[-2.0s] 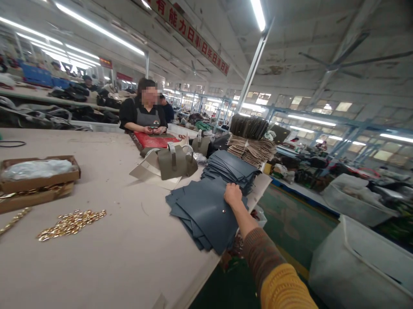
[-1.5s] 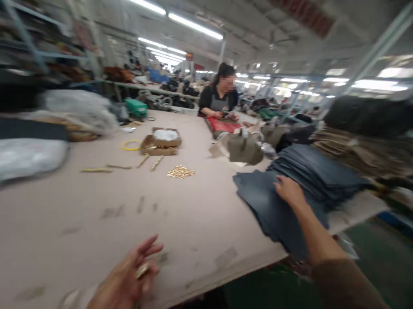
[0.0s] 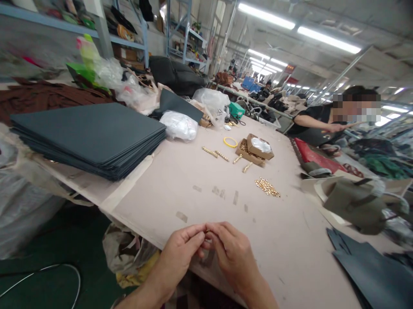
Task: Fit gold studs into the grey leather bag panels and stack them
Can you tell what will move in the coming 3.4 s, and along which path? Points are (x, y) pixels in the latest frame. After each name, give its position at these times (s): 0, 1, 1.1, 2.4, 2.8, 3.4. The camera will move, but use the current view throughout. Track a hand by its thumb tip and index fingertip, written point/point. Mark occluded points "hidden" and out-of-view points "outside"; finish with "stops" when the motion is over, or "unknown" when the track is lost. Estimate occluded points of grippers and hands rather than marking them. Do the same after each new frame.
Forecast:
grey leather panel: (90, 129) (90, 129) (90, 129) (98, 126) (181, 206) (211, 245)
short strip of gold studs: (206, 233) hidden hidden hidden hidden (169, 263)
left hand: (208, 235)/(215, 231) (217, 237)/(221, 240) (216, 234)/(219, 239) (127, 153)/(120, 151) (191, 252)/(197, 256) (184, 262)/(184, 261)
right hand: (213, 235)/(203, 232) (220, 242)/(210, 238) (220, 240)/(211, 236) unknown

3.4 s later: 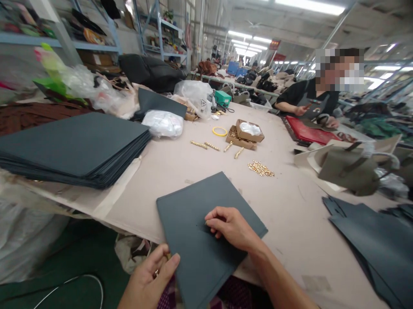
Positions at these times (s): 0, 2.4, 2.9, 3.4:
grey leather panel: (206, 232) hidden hidden (231, 214)
small gold stud: hidden (263, 172) (270, 187) (269, 186)
right hand: (208, 222)/(207, 223) (266, 173)/(264, 176) (278, 191)/(271, 188) (269, 185)/(267, 188)

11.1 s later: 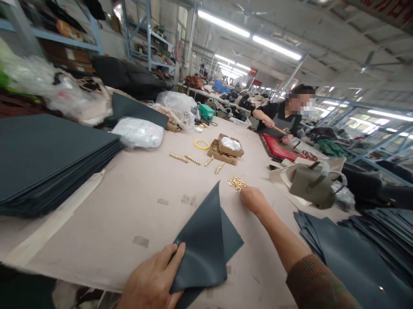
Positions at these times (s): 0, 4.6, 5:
grey leather panel: (205, 245) (397, 285) (397, 285)
grey leather panel: (48, 150) (170, 264) (169, 262)

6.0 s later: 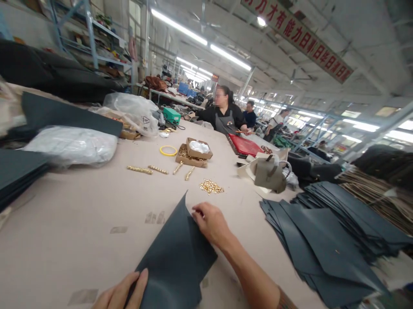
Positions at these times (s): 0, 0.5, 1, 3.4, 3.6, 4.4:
grey leather panel: hidden hidden (164, 275) (336, 243) (329, 241) (308, 235)
right hand: (197, 215)/(193, 212) (212, 195)/(209, 193) (171, 243)/(169, 244) (358, 234)/(358, 230) (354, 239)/(359, 237) (321, 225)/(324, 223)

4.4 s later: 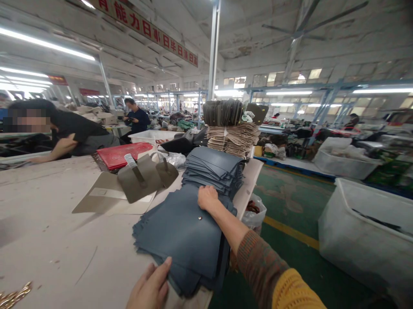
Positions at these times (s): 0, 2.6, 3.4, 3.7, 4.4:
grey leather panel: (187, 225) (76, 272) hidden hidden hidden

